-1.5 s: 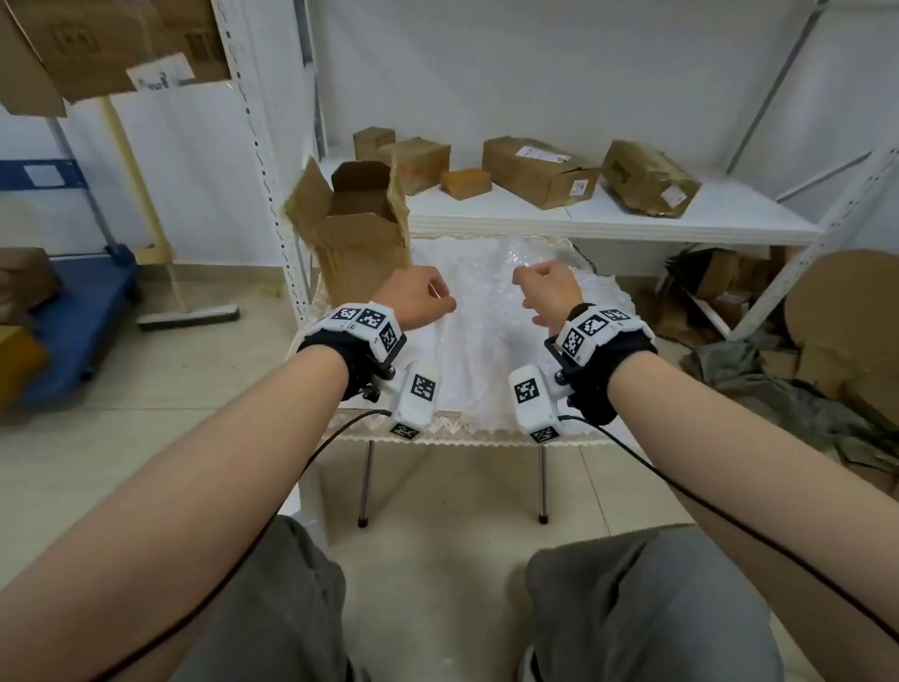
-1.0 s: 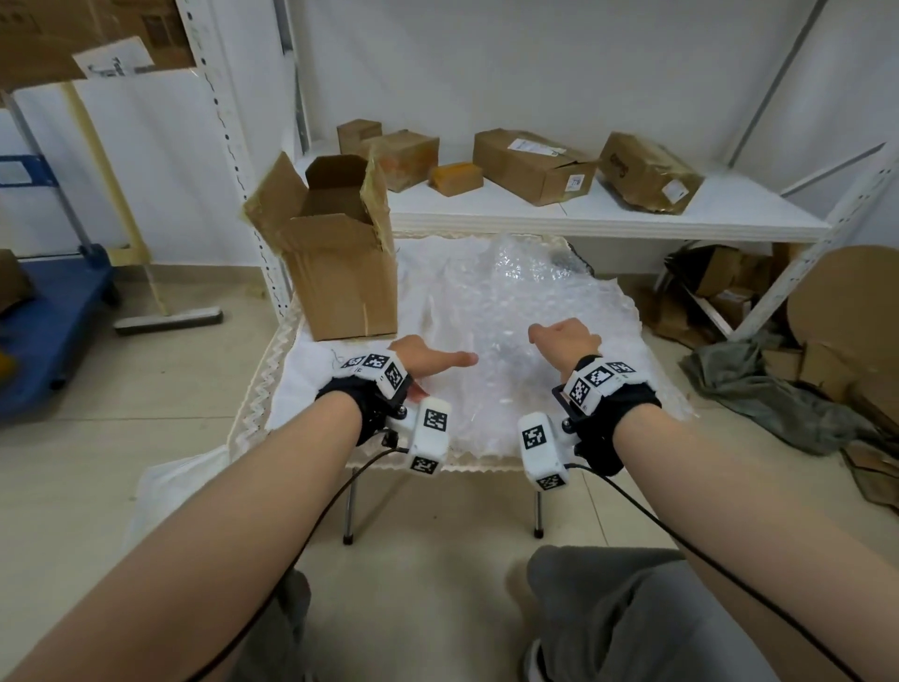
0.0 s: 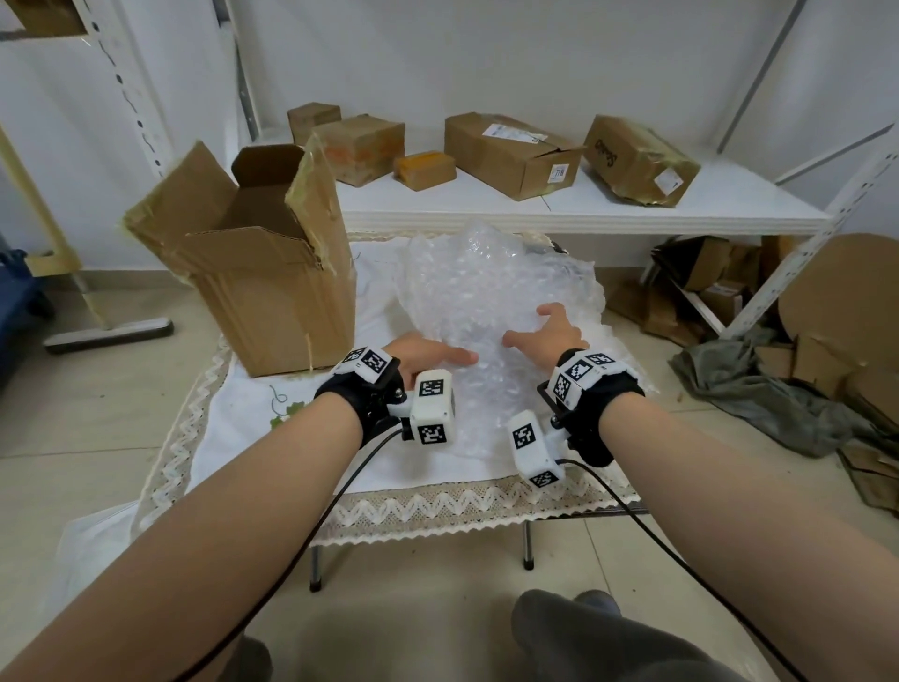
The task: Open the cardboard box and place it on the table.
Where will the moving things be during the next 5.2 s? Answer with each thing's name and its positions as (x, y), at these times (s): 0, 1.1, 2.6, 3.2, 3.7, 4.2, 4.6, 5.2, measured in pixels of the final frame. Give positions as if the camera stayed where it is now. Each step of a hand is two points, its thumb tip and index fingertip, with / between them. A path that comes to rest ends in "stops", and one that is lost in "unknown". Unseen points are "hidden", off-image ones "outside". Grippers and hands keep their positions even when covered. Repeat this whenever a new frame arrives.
open cardboard box: (267, 267) (267, 267) (280, 256) (305, 252) (321, 239) (350, 247) (318, 287) (338, 365)
bubble wrap sheet: (494, 326) (475, 297) (538, 359) stops
left hand: (479, 355)/(454, 360) (437, 326)/(404, 332) (324, 325)/(323, 336) (331, 326)/(331, 342) (354, 318)/(356, 339) (310, 375)/(304, 392) (219, 306)/(256, 347) (240, 341)/(264, 399)
right hand: (503, 335)/(540, 314) (483, 308)/(504, 296) (335, 233)/(345, 253) (385, 248)/(377, 261) (418, 229)/(403, 248) (465, 247)/(446, 255) (435, 284)/(421, 287) (458, 343)/(446, 349)

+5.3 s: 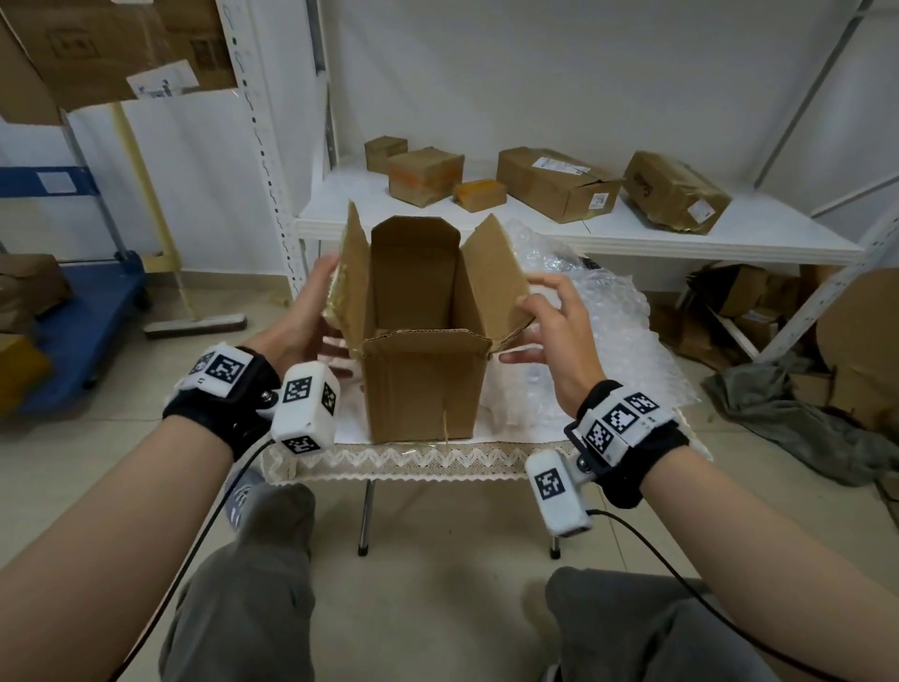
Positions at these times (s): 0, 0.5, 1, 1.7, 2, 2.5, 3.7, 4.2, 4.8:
left hand: (339, 263)/(367, 326) (344, 323)/(313, 302) (351, 329)/(351, 312) (418, 386)/(370, 286) (406, 396)/(367, 286) (443, 343)/(389, 287) (408, 248)/(404, 248) (437, 339)/(428, 291) (440, 344)/(427, 302)
right hand: (524, 303)/(522, 283) (522, 333)/(509, 320) (456, 323)/(482, 328) (442, 384)/(461, 315) (434, 392)/(480, 302) (439, 388)/(462, 370) (432, 388)/(470, 379) (474, 295)/(483, 294) (500, 366)/(511, 372)

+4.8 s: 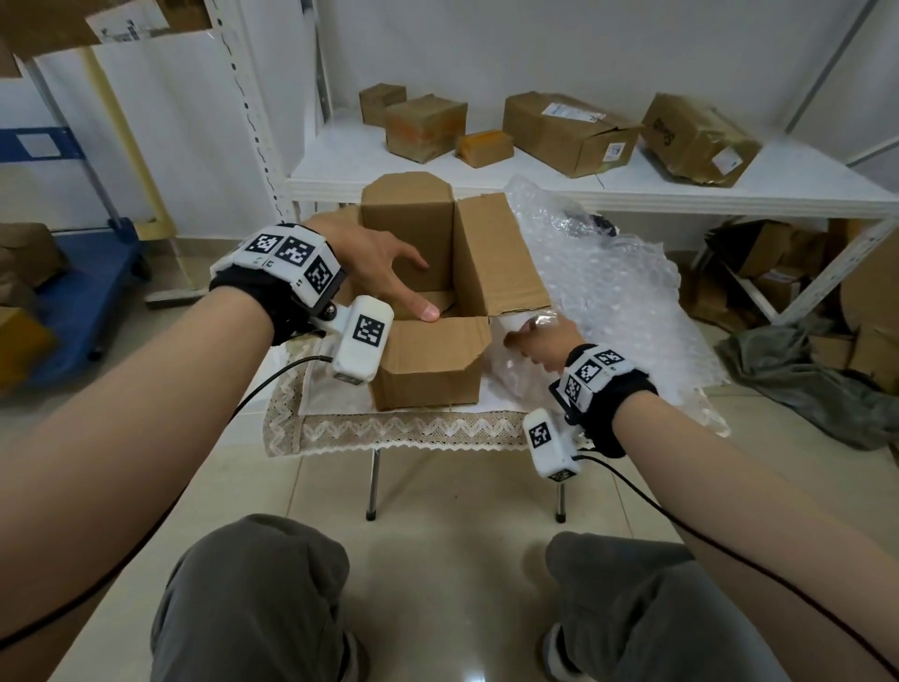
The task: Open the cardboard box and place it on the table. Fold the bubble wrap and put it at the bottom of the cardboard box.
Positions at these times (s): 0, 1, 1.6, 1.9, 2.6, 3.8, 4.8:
bubble wrap sheet: (604, 307) (598, 163) (489, 123) (479, 145) (476, 154) (463, 149) (441, 176)
left hand: (438, 315)/(425, 269) (545, 171)/(510, 178) (461, 139)/(452, 181) (481, 167)/(473, 180) (468, 159)/(461, 162) (384, 195)/(411, 183) (425, 202)/(410, 155)
right hand: (505, 336)/(517, 342) (617, 144)/(624, 155) (521, 171)/(482, 166) (496, 151)/(492, 174) (511, 166)/(509, 183) (522, 189)/(511, 163) (483, 201)/(477, 189)

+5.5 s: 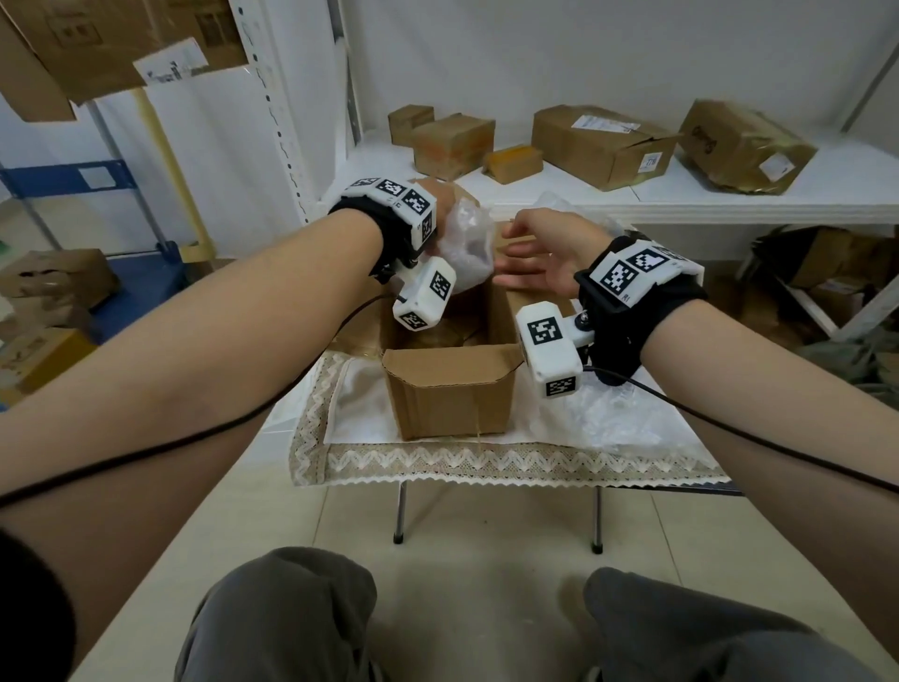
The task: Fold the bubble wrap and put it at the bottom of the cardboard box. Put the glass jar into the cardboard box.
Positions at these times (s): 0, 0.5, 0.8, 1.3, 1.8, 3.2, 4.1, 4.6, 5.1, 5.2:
bubble wrap sheet: (464, 246) (462, 265) (466, 271) (467, 270) (454, 245) (444, 246) (428, 216) (437, 213) (443, 220) (446, 223)
left hand: (434, 270)/(428, 237) (447, 275)/(432, 241) (464, 276)/(440, 252) (451, 265)/(433, 252) (459, 239)/(436, 230) (417, 170)/(387, 176) (402, 225)/(395, 218) (408, 249)/(399, 228) (405, 285)/(403, 262) (409, 284)/(405, 259)
right hand: (510, 239)/(505, 234) (505, 245)/(500, 242) (504, 243)/(498, 244) (507, 243)/(502, 245) (482, 238)/(476, 248) (463, 240)/(466, 256) (439, 251)/(428, 274) (418, 300)/(421, 311) (438, 338)/(438, 329) (432, 342)/(434, 336)

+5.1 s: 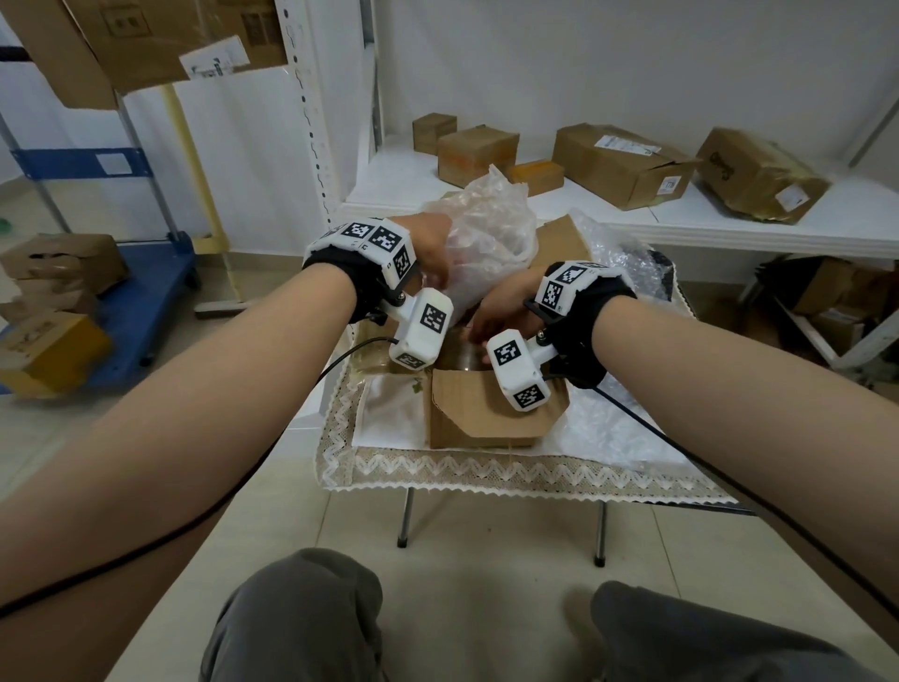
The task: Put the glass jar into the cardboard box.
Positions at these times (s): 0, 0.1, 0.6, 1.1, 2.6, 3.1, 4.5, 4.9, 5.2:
bubble wrap sheet: (486, 232) (489, 235) (486, 228) (460, 268) (480, 343) (425, 347) (430, 347) (435, 337) (429, 347)
amber glass jar: (468, 354) (468, 357) (484, 324) (516, 222) (477, 265) (459, 319) (465, 342) stops
left hand: (444, 292)/(443, 270) (448, 292)/(444, 267) (445, 268)/(442, 234) (450, 282)/(448, 259) (444, 369)/(435, 372) (413, 307)/(405, 296) (418, 323)/(435, 322) (422, 298)/(433, 296) (430, 301)/(426, 302)
right hand: (475, 347)/(475, 338) (470, 351)/(471, 344) (502, 287)/(497, 290) (568, 171)/(568, 187) (483, 207)/(485, 221) (439, 264)/(453, 291) (437, 317)/(455, 310) (455, 315)/(471, 309) (472, 318)/(474, 307)

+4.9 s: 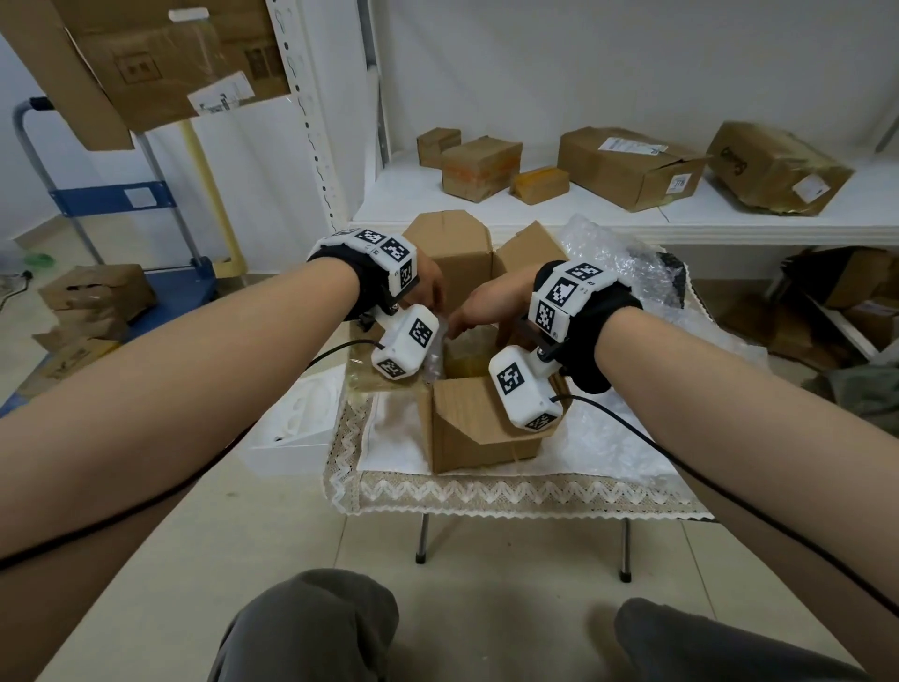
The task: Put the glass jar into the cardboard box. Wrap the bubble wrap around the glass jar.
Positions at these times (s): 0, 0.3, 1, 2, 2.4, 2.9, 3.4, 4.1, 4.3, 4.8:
bubble wrap sheet: (646, 419) (646, 419) (646, 419) (646, 419) (646, 419) (688, 388) (681, 393) (666, 281) (724, 224) (636, 199)
left hand: (422, 313)/(433, 311) (430, 316)/(426, 317) (420, 322)/(408, 318) (547, 275)/(538, 288) (556, 296)/(547, 312) (558, 303)/(549, 315) (559, 308)/(555, 320) (571, 295)/(551, 306) (642, 219)/(590, 259) (566, 213)/(572, 199)
right hand: (451, 330)/(469, 323) (467, 332)/(470, 320) (459, 325)/(472, 321) (618, 270)/(617, 269) (585, 382)/(579, 393) (567, 418)/(587, 398) (598, 431)/(606, 381) (692, 292)/(696, 309) (722, 252)/(725, 267) (616, 233)/(621, 243)

